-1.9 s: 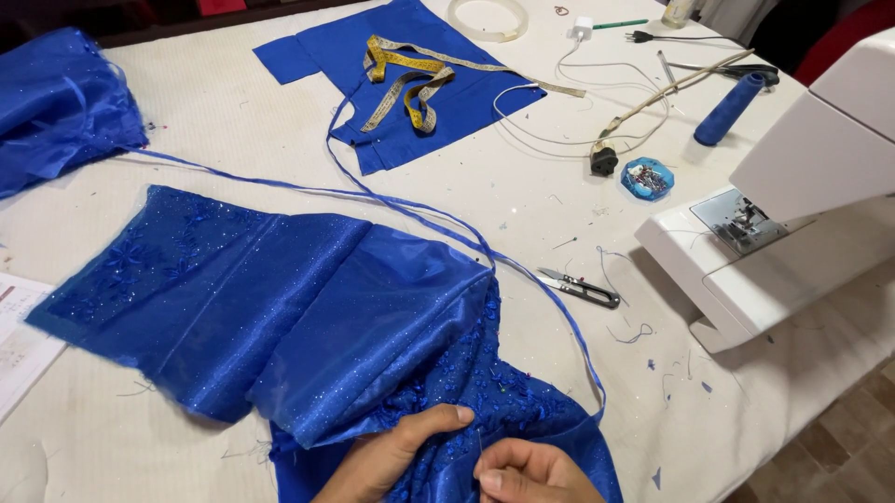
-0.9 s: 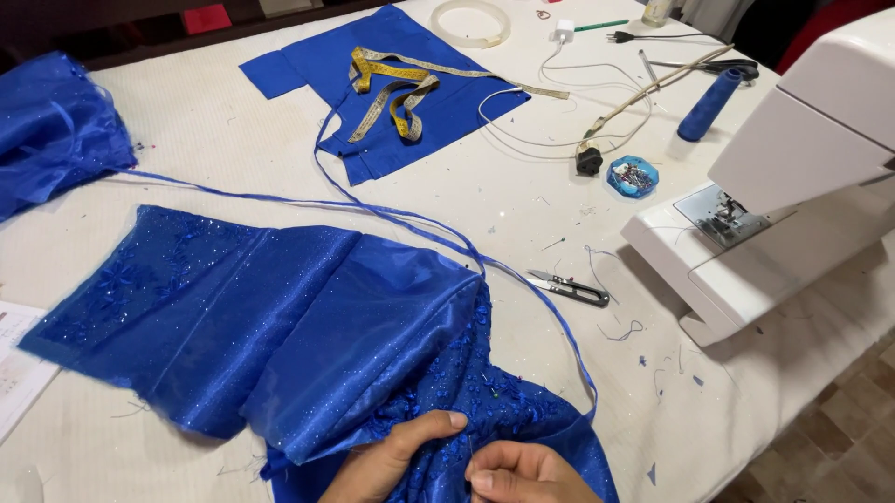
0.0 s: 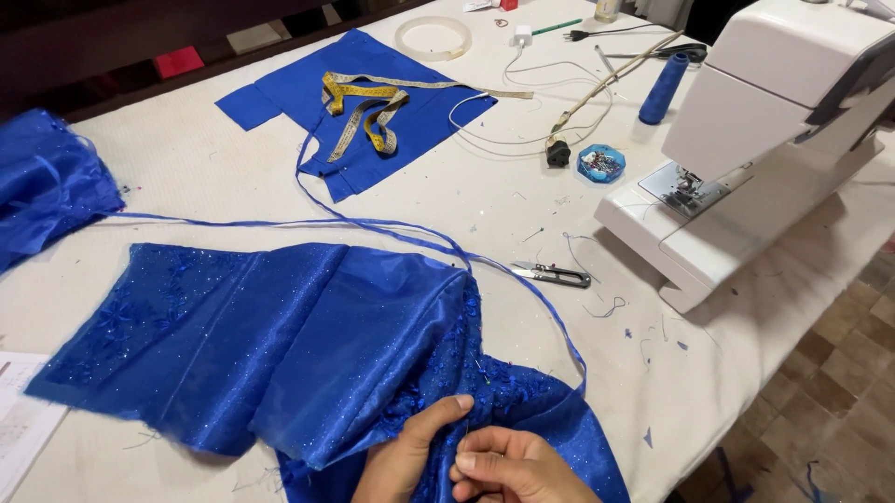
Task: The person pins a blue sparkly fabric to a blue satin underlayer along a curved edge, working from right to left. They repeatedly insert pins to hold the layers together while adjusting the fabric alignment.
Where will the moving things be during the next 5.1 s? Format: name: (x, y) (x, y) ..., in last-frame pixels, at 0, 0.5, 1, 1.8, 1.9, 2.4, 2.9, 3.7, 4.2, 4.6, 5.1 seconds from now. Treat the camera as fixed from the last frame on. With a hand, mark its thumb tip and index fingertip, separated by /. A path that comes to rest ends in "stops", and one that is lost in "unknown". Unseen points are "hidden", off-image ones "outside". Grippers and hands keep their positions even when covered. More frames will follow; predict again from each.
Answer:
blue sparkly satin garment: (333, 359) (334, 359) (333, 357) (332, 357) (331, 357) (332, 357) (326, 358) (367, 354) (328, 387) (321, 383) (320, 383)
thin sewing needle: (463, 438) (465, 436) (467, 433) hidden hidden hidden hidden hidden (482, 434) stops
left hand: (477, 392)/(451, 368) (480, 391)/(459, 373) (475, 395)/(464, 385) (467, 400)/(465, 392) (466, 400)/(467, 393) (466, 399)/(467, 396) (456, 398)/(465, 397) (472, 402)/(480, 395) (473, 454)/(481, 431) (464, 443)/(466, 416) (465, 441)/(463, 419)
right hand: (456, 461)/(454, 451) (456, 455)/(457, 448) (461, 455)/(463, 448) (461, 453)/(469, 448) (460, 454)/(469, 447) (462, 451)/(472, 440) (457, 442)/(490, 432) outside (481, 430)/(484, 430) (473, 435)/(483, 433) (478, 427)/(483, 430)

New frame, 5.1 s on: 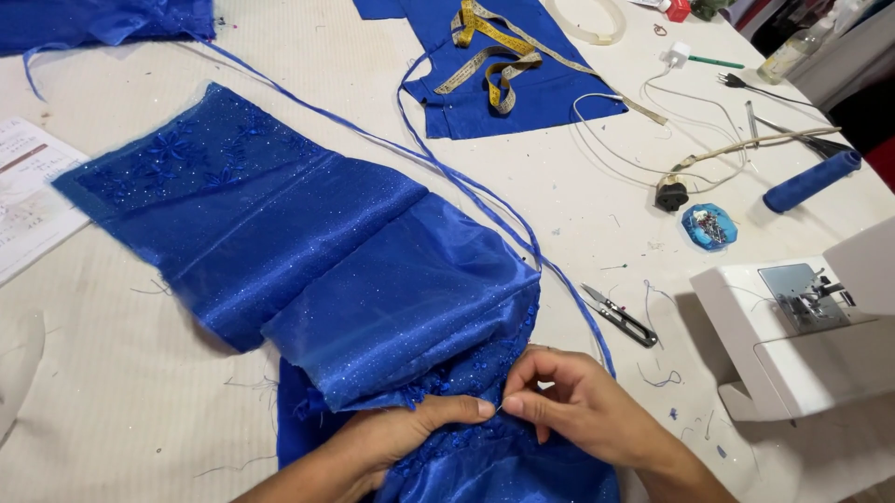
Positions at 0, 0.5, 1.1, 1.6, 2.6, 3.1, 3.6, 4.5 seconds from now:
thin sewing needle: (499, 408) (516, 394) (554, 364) (569, 344) hidden hidden (503, 443) (495, 445)
left hand: (494, 407)/(488, 384) (490, 410)/(498, 407) (493, 407)/(492, 391) (496, 405)/(484, 385) (486, 434)/(486, 424) (507, 409)/(500, 383) (507, 411)/(496, 379) (518, 418)/(508, 396)
right hand: (504, 400)/(505, 404) (528, 378)/(534, 392) (564, 344)/(563, 342) (582, 328)/(578, 325) (583, 373)/(590, 378) (516, 477)/(519, 475) (508, 477)/(511, 475) (496, 470)/(503, 470)

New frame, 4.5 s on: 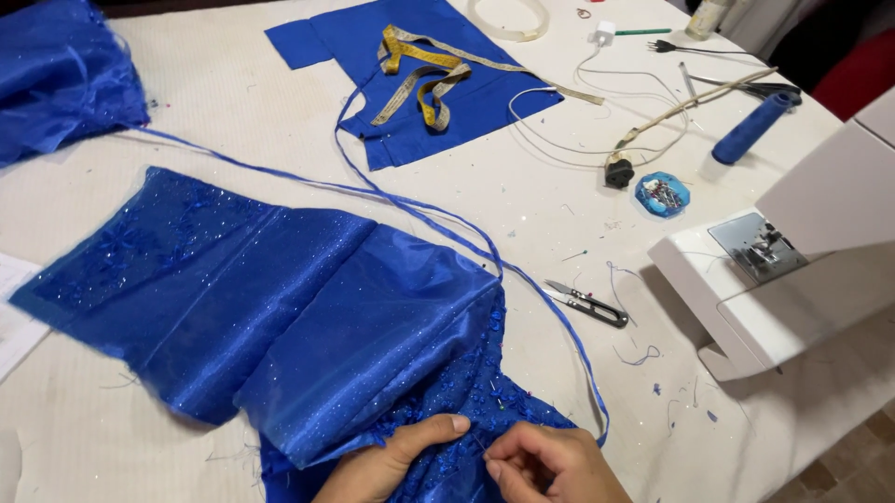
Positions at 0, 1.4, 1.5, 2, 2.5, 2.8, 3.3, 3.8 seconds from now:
blue sparkly satin garment: (333, 328) (346, 327) stops
left hand: (478, 418)/(477, 398) (477, 408)/(459, 383) (479, 409)/(465, 386) (482, 410)/(467, 386) (481, 406)/(474, 389) (482, 404)/(478, 390) stops
right hand: (487, 472)/(494, 470) (463, 475)/(478, 467) (462, 476)/(480, 472) (465, 464)/(477, 466) (466, 459)/(478, 461) (468, 457)/(479, 460) (469, 454)/(478, 456) (469, 452)/(476, 444)

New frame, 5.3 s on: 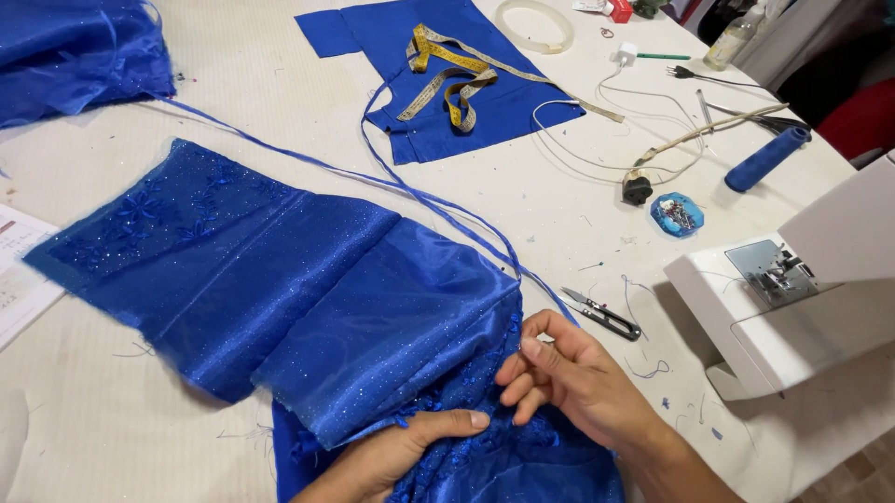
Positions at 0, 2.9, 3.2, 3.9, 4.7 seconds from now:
left hand: (488, 419)/(503, 396) (497, 444)/(500, 397) (488, 386)/(504, 372) (494, 437)/(480, 393) (494, 434)/(467, 381)
right hand: (525, 344)/(523, 349) (523, 413)/(517, 416) (515, 417)/(507, 420) (517, 413)/(504, 417) (508, 414)/(502, 414)

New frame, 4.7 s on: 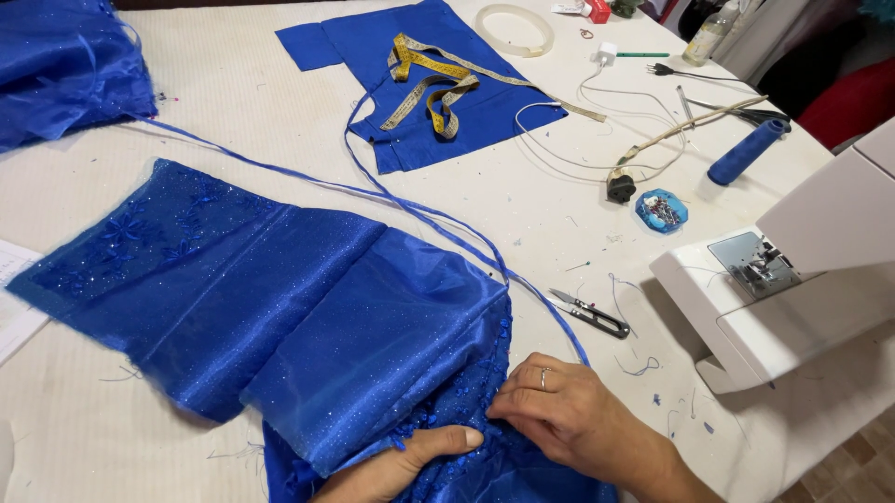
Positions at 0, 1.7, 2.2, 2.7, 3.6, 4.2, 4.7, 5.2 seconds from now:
left hand: (482, 429)/(456, 379) (489, 434)/(459, 397) (482, 432)/(453, 395) (482, 427)/(456, 389) (473, 450)/(484, 409) (472, 446)/(482, 408) stops

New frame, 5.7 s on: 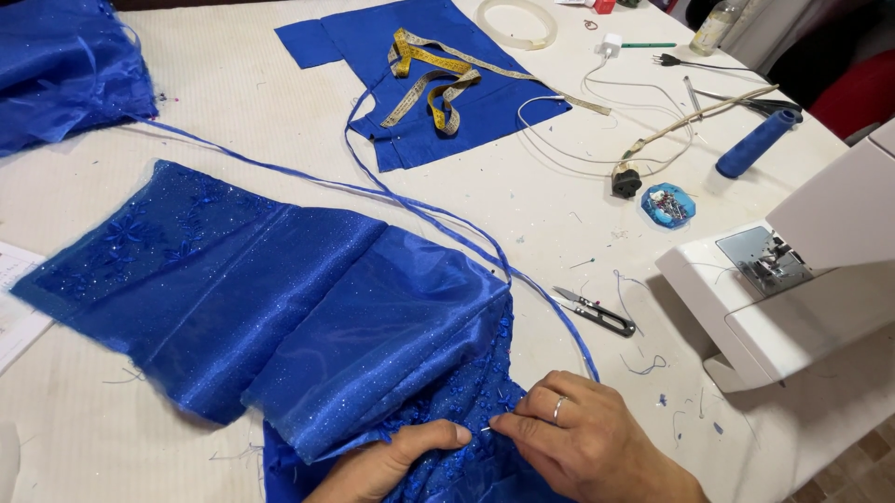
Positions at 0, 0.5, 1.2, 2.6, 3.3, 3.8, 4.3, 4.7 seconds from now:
left hand: (479, 425)/(484, 395) (470, 429)/(470, 391) (469, 428)/(482, 415) (478, 413)/(437, 369) (492, 408)/(453, 370) (466, 395)/(432, 362) (470, 409)/(449, 376) (470, 420)/(464, 385)
right hand: (513, 426)/(498, 422) (501, 430)/(492, 421) (485, 446)/(486, 430) unknown

